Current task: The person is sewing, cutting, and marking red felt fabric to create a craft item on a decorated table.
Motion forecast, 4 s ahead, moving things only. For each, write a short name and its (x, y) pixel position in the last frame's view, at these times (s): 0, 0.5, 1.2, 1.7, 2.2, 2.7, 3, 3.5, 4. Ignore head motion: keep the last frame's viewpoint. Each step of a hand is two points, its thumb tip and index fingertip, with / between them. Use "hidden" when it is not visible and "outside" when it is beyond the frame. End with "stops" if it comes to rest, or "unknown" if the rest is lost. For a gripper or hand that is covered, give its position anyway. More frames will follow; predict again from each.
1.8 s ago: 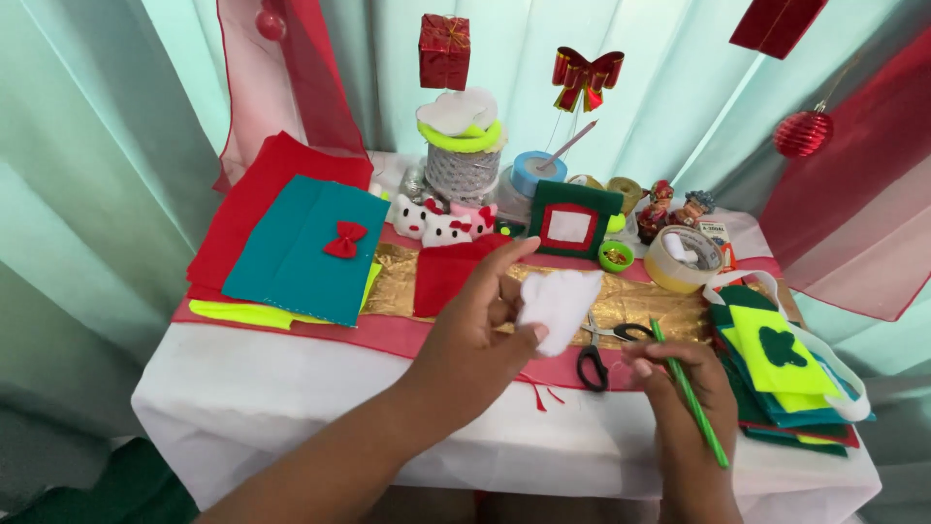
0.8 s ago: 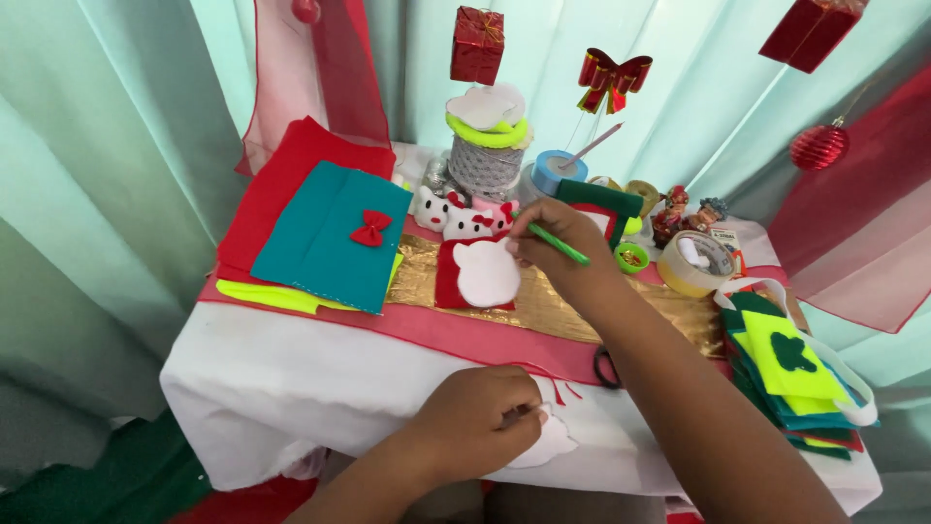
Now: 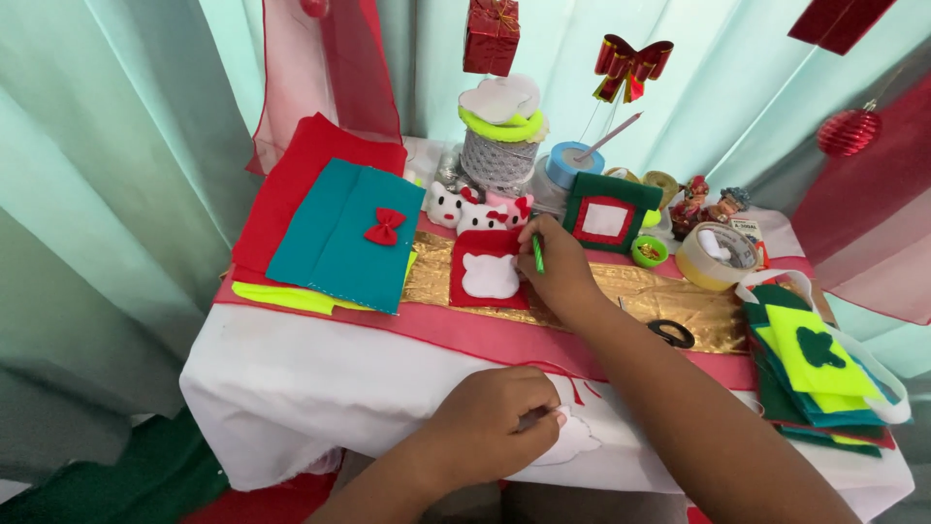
white felt cat-head cutout: (567, 438) (568, 439) (562, 389) (545, 366) (545, 357) (545, 379) (543, 368) (555, 359) (577, 372)
white cat-head template: (490, 275) (490, 275) (490, 275) (487, 280) (491, 273) (734, 230) (741, 254) stops
green striped pen: (538, 253) (549, 252) (531, 271) (520, 275) (541, 258) (794, 213) (795, 215) (631, 369) (651, 377)
left hand: (555, 416)/(542, 424) (556, 418)/(543, 427) (542, 365)/(529, 388) (524, 342)/(531, 351) (529, 359)/(533, 329) (537, 355)/(534, 354) (531, 353)/(532, 334) (485, 279)/(467, 245) (488, 268)/(489, 262)
right hand: (519, 260)/(518, 248) (541, 262)/(528, 242) (530, 281)/(522, 265) (510, 276)/(509, 262) (516, 261)/(520, 252) (777, 223)/(787, 205) (746, 180)/(765, 186) (578, 348)/(599, 341) (609, 352)/(618, 345)

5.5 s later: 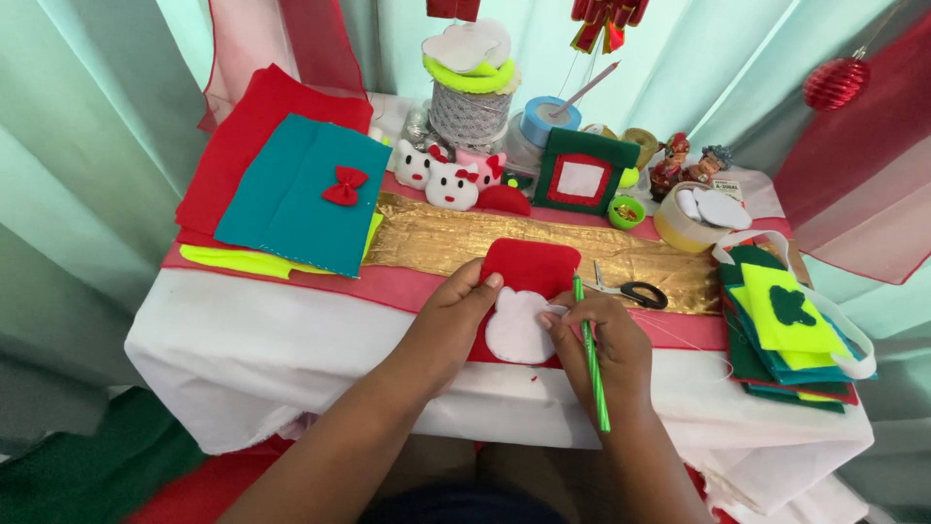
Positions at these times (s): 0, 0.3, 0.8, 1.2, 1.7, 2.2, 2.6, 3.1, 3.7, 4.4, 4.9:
white felt cat-head cutout: (521, 326) (525, 324) (532, 333) (543, 355) (538, 376) (539, 359) (538, 356) (534, 306) (620, 311) stops
green striped pen: (591, 352) (595, 343) (637, 325) (658, 353) (629, 380) (665, 344) (627, 325) (639, 339) (690, 338) (656, 380) (703, 347)
small red felt pouch: (525, 300) (528, 303) (534, 311) (544, 343) (539, 368) (540, 347) (539, 346) (535, 302) (532, 300) (538, 368) (464, 276)
left hand: (498, 280)/(520, 258) (519, 303)/(523, 263) (525, 308)/(534, 278) (511, 312)/(527, 290) (498, 319)/(516, 329) (524, 325)/(521, 276) (526, 322)/(531, 278) (508, 290)/(521, 269) (510, 293)/(521, 271) (506, 306)/(524, 322) (463, 240)/(476, 225)
right hand: (547, 313)/(567, 319) (551, 307)/(582, 308) (577, 313)/(620, 290) (593, 318)/(632, 326) (576, 334)/(585, 359) (620, 313)/(643, 309) (566, 327)/(601, 288) (583, 312)/(625, 301) (651, 318)/(664, 312) (602, 339)/(613, 356) (671, 314)/(666, 301)

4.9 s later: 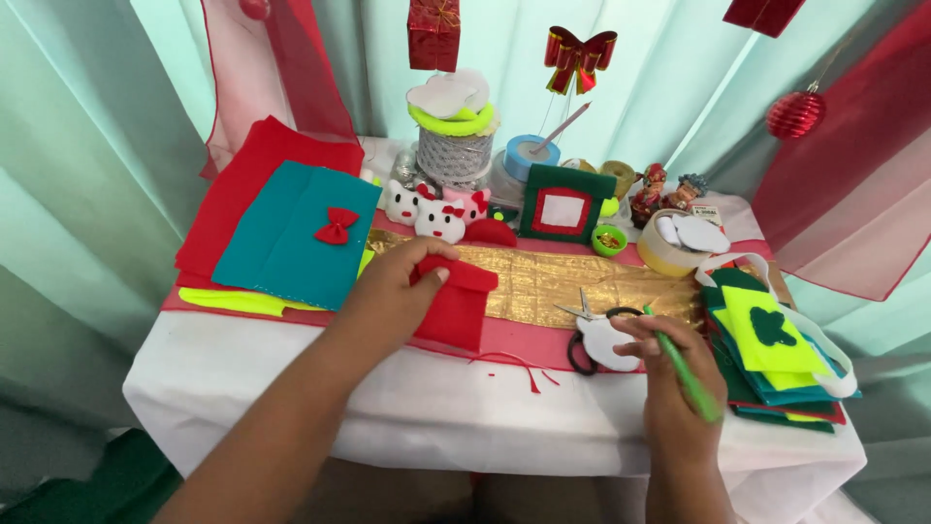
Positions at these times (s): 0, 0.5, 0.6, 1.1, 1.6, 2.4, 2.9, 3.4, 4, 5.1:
white felt cat-head cutout: (607, 342) (607, 342) (607, 342) (607, 342) (607, 342) (607, 342) (607, 342) (607, 342) (594, 338) (508, 325)
green striped pen: (681, 367) (805, 325) (853, 290) (606, 224) (607, 261) stops
small red felt pouch: (451, 304) (410, 268) stops
left hand: (447, 270)/(460, 255) (466, 342)/(467, 317) (462, 342)/(463, 319) (465, 359)/(468, 356) (464, 348)/(471, 350) (474, 375)/(480, 373) (469, 371)/(477, 371) (473, 371)/(478, 361) (473, 368)/(481, 364) (495, 329)/(501, 329)
right hand: (649, 336)/(644, 323) (742, 316)/(730, 320) (786, 283)/(787, 280) (630, 243)/(633, 242) (535, 354)/(535, 318) (505, 367)/(500, 370) (720, 337)/(731, 295) (647, 348)/(641, 342) (590, 368)/(592, 351) (654, 343)/(655, 311)

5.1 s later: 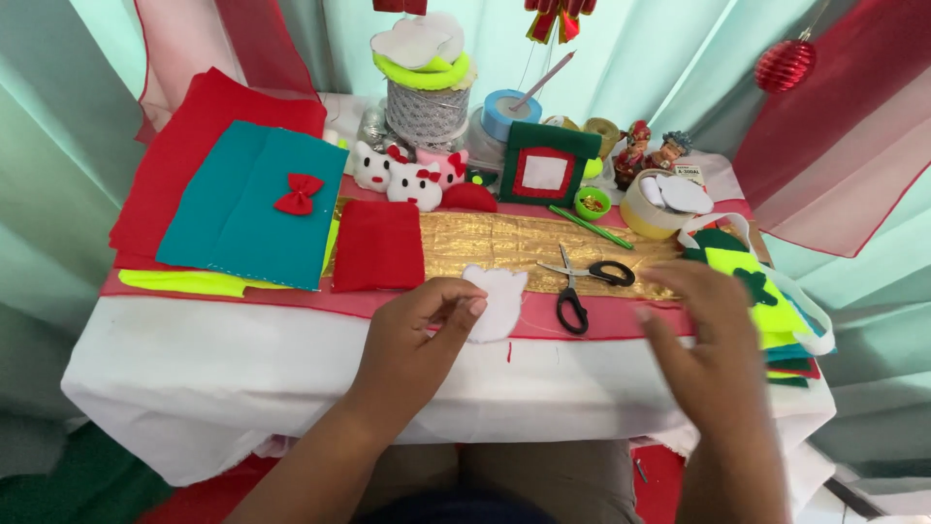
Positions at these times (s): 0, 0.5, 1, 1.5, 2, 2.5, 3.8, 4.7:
white felt cat-head cutout: (493, 301) (471, 297) (474, 311) (482, 315) (406, 340) (430, 362) (489, 318) (642, 162)
left hand: (478, 304)/(484, 303) (439, 294)/(468, 283) (449, 299)/(460, 260) (463, 310)/(462, 257) (435, 288)/(432, 293) (435, 275)/(503, 276) (467, 322)/(462, 262) (474, 335)/(481, 286)
right hand: (641, 310)/(643, 277) (555, 315)/(550, 341) (708, 290)/(687, 296) (490, 344)/(510, 326) (630, 309)/(632, 336) (472, 354)/(469, 305) (514, 323)/(522, 323) (666, 166)/(667, 172)

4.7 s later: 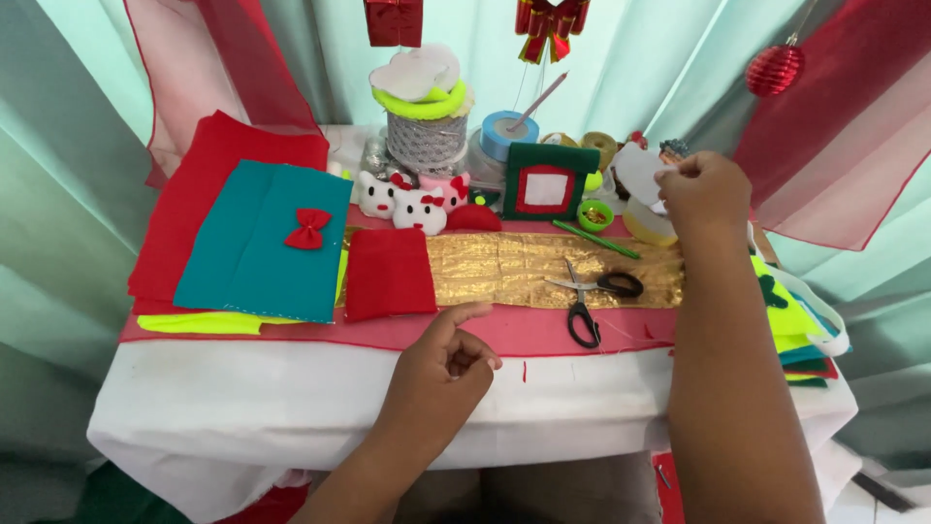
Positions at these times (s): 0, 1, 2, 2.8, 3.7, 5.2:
white felt cat-head cutout: (642, 175) (681, 202) stops
red thread with needle: (655, 338) hidden (655, 340) (634, 366) (554, 374) (641, 220)
left hand: (489, 361)/(492, 311) (499, 361)/(503, 333) (504, 372)/(513, 349) (508, 376)/(516, 358) (519, 383)/(522, 393) (510, 370)/(517, 356)
right hand: (665, 176)/(667, 183) (630, 274)/(621, 284) (679, 356)/(663, 354) (649, 365)/(637, 368) (592, 373)/(580, 380) (632, 128)/(630, 138)

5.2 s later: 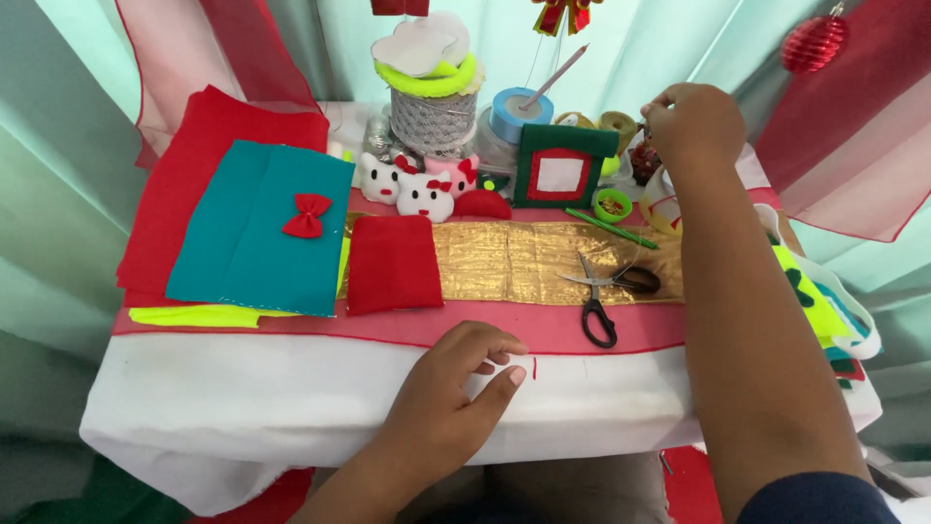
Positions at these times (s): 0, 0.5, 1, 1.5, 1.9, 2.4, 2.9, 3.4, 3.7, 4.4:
black-handled scissors: (601, 290) (601, 290) (601, 290) (673, 344) (627, 364) (565, 419) (630, 333) (608, 338) (600, 335) (588, 342)
red thread with needle: (658, 207) (658, 208) (685, 219) stops
large red felt sheet: (186, 164) (186, 164) (186, 164) (186, 164) (186, 164) (186, 164) (186, 164) (186, 164) (161, 174) (109, 139)
teal felt pouch with red bow: (263, 229) (263, 229) (263, 229) (263, 229) (263, 229) (263, 229) (263, 229) (263, 229) (263, 229) (216, 216)
left hand: (518, 370)/(525, 354) (519, 369)/(527, 356) (520, 373)/(528, 362) (525, 377)/(533, 368) (481, 352)/(507, 326) (461, 338)/(476, 320) outside (180, 219)/(166, 180) (98, 220)/(127, 223) (116, 175)/(104, 186)
right hand: (653, 107)/(650, 119) (637, 119)/(664, 88) (617, 324)/(634, 268) (659, 360)/(684, 365) (587, 392)/(618, 324) (533, 467)/(542, 387) (599, 365)/(629, 314) (583, 362)/(597, 308) (581, 362)/(592, 310) (571, 368)/(582, 315)

